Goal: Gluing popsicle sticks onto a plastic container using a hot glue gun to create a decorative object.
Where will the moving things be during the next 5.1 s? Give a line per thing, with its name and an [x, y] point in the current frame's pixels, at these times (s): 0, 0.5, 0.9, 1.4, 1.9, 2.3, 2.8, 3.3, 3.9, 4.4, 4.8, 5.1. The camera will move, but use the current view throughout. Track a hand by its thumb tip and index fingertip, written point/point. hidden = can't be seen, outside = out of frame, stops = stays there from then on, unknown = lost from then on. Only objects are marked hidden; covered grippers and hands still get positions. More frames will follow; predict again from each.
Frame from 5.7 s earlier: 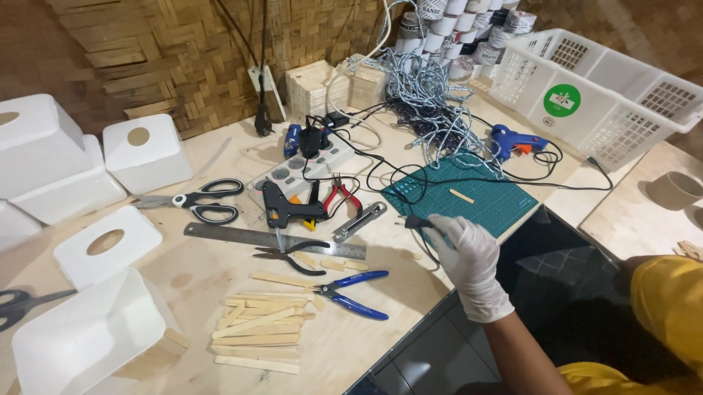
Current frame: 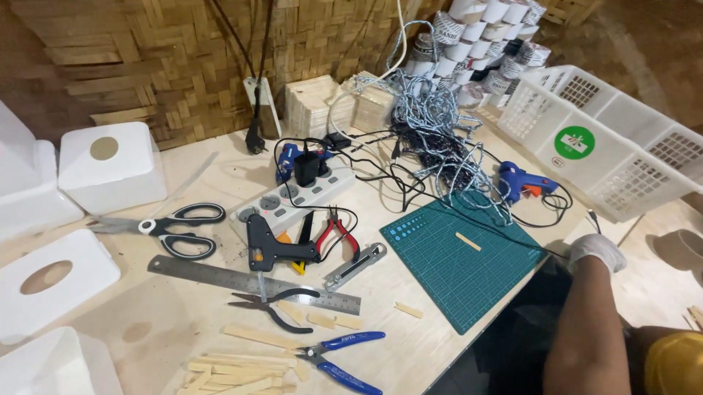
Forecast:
black power cord with plug: [593, 218] [568, 64] hidden hidden hidden hidden hidden hidden hidden hidden hidden hidden
white plastic container partly covered with sticks: [53, 368] [53, 368] [53, 368] [53, 368] [44, 385] outside outside outside stops
loose pile of popsicle sticks: [242, 375] [242, 375] [242, 375] [242, 375] [242, 375] [231, 387] [240, 368] [240, 372] [229, 393] stops
right hand: [576, 243]/[588, 239] [554, 140]/[558, 152] [475, 135]/[510, 133] outside/[308, 368] outside/[283, 387] outside [272, 393]/[269, 380] [282, 388]/[284, 384] outside [336, 365]/[361, 316] [322, 382]/[344, 330] [333, 365]/[347, 335]

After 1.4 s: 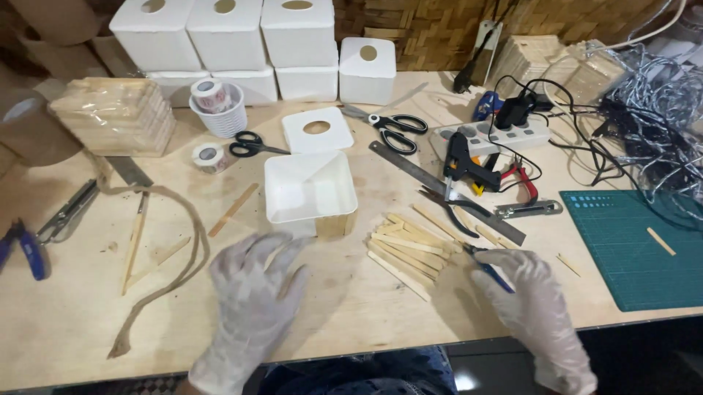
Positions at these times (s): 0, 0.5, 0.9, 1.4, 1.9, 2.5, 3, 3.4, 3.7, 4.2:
wooden popsicle stick: hidden hidden hidden hidden hidden [361, 252] [299, 278] [297, 271] [294, 280] [305, 282]
left hand: [305, 264]/[303, 240] [334, 225]/[324, 215] [328, 235]/[314, 209] [327, 232]/[318, 213] [364, 277]/[358, 272] [353, 279]/[360, 288] [303, 309]/[304, 297] [287, 299]/[298, 300] [280, 308]/[295, 311] [307, 317]/[314, 306]
right hand: [472, 272]/[476, 257] [445, 289]/[450, 263] [409, 295]/[421, 267] [438, 265]/[438, 256] [446, 266]/[448, 264] [429, 276]/[448, 251] [485, 278]/[517, 254] [476, 278]/[505, 253] [484, 275]/[503, 259] [358, 345]/[362, 314]

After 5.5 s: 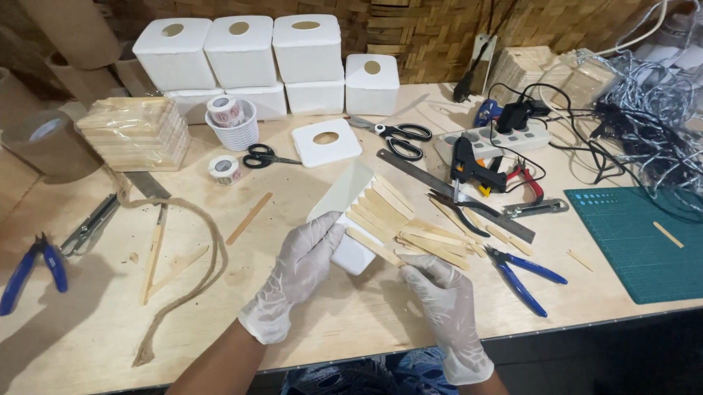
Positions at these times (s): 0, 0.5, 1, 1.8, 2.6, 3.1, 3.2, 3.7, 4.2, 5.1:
white plastic container partly covered with sticks: [358, 213] [358, 217] [361, 221] [350, 216] [338, 214] [334, 212] [334, 212] [335, 212] [336, 212] [342, 214]
blue-handled flush cutters: [517, 272] [517, 272] [517, 272] [513, 268] [411, 297] [372, 268] [370, 265] [376, 262] [379, 265] [388, 274]
wooden popsicle stick: [373, 247] [370, 242] [369, 247] [358, 232] [355, 233] [347, 236] [346, 236] [349, 236] [347, 236] [352, 241]
left hand: [342, 228]/[354, 218] [354, 236]/[362, 221] [362, 240]/[359, 231] [353, 224]/[345, 210] [337, 240]/[338, 236] [335, 244]/[326, 264] [334, 246]/[327, 261] [336, 248]/[329, 257] [336, 250]/[326, 238] [339, 250]/[339, 251]
right hand: [404, 271]/[399, 262] [401, 266]/[399, 262] [392, 264]/[398, 253] [498, 287]/[532, 258] [430, 296]/[381, 288] [381, 286]/[375, 290] [379, 286]/[375, 291] [379, 281]/[375, 267] [381, 280]/[378, 267] [388, 284]/[384, 277]

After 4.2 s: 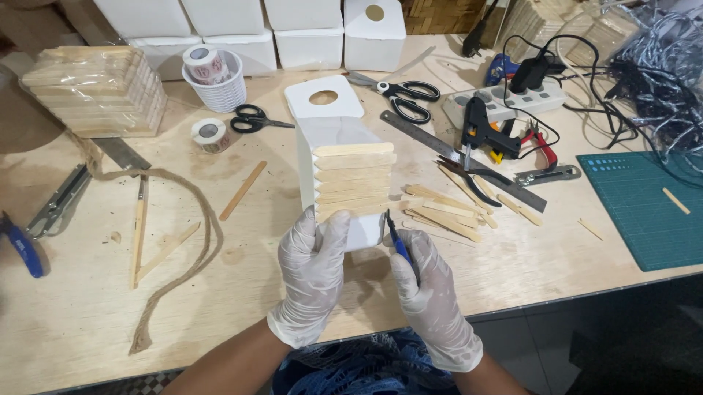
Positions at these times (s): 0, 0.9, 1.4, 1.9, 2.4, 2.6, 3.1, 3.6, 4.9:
white plastic container partly covered with sticks: [345, 182] [354, 185] [355, 187] [368, 193] [361, 186] [371, 191] [384, 187] [364, 170] [350, 167]
blue-handled flush cutters: [399, 241] [405, 250] [404, 261] [408, 267] [466, 249] [481, 219] [521, 226] [560, 254] [435, 237]
wooden popsicle stick: [358, 208] [364, 214] [369, 215] [382, 223] [377, 217] [386, 218] [422, 216] [468, 233] [419, 199]
left hand: [345, 224]/[335, 211] [350, 224]/[350, 226] [348, 220]/[344, 199] [356, 224]/[359, 210] [353, 222]/[348, 199] [363, 214]/[353, 194] [377, 215]/[365, 195] [363, 184]/[358, 186] [403, 225]/[410, 249]
right hand: [396, 255]/[389, 240] [400, 257]/[394, 249] [379, 285]/[387, 255] [390, 278]/[395, 234] [426, 260]/[425, 233] [435, 227]/[445, 204] [468, 221]/[483, 209] [511, 240]/[524, 231] [440, 253]/[418, 233]

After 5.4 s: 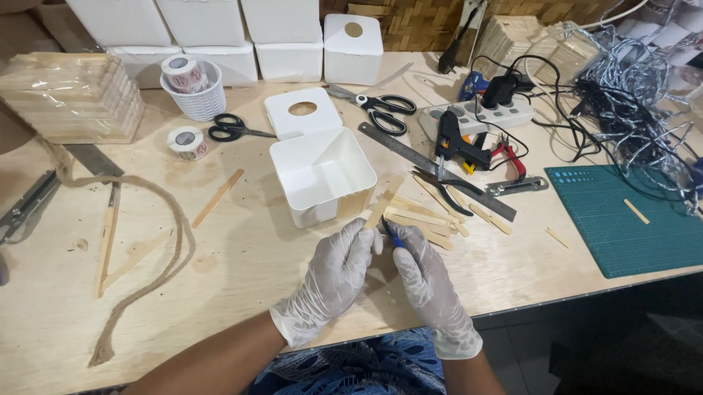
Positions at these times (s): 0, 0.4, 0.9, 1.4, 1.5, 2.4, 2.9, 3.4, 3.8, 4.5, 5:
blue-handled flush cutters: [395, 238] [392, 234] [392, 234] [392, 235] [392, 235] [394, 237] [397, 241] [400, 246] [401, 247] [408, 254] [409, 252]
left hand: [368, 229]/[377, 253] [368, 231]/[376, 252] [369, 232]/[377, 252] [369, 231]/[375, 253] [368, 232]/[376, 252] [370, 232]/[375, 255] [370, 232]/[374, 255] [374, 236]/[376, 259] [375, 235]/[377, 262] [352, 217]/[381, 251] [375, 230]/[385, 243]
right hand: [397, 249]/[386, 223] [396, 246]/[384, 225] [398, 247]/[385, 229] [396, 247]/[387, 227] [396, 246]/[386, 227] [397, 248]/[386, 234] [396, 247]/[385, 242] [396, 250]/[392, 262] [398, 251]/[394, 261] [416, 270]/[396, 248] [416, 265]/[396, 247]

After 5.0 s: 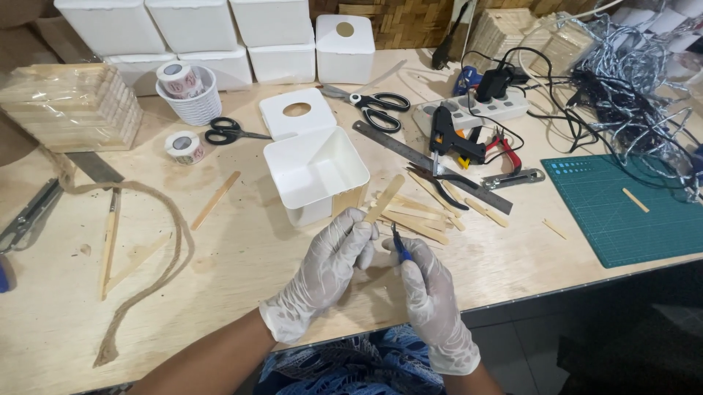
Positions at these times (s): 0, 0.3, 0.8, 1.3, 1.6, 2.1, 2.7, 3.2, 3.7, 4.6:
blue-handled flush cutters: [401, 248] [398, 244] [396, 243] [394, 242] [396, 242] [396, 244] [401, 253] [392, 253] [435, 232] [484, 230]
wooden popsicle stick: [382, 201] [390, 208] [385, 205] [388, 209] [387, 209] [387, 210] [392, 217] [391, 221] [376, 237] [302, 189]
left hand: [365, 227]/[377, 239] [369, 234]/[384, 224] [365, 230]/[375, 228] [368, 234]/[380, 220] [368, 233]/[378, 226] [368, 233]/[378, 232] [371, 242]/[379, 237] [370, 241]/[376, 247] [373, 241]/[381, 248] [326, 180]/[323, 189]
right hand: [407, 261]/[389, 244] [405, 257]/[385, 243] [399, 256]/[384, 238] [399, 254]/[383, 237] [398, 254]/[383, 240] [398, 253]/[383, 243] [400, 257]/[392, 259] [401, 262]/[382, 271] [435, 239]/[409, 234] [470, 246]/[494, 228]

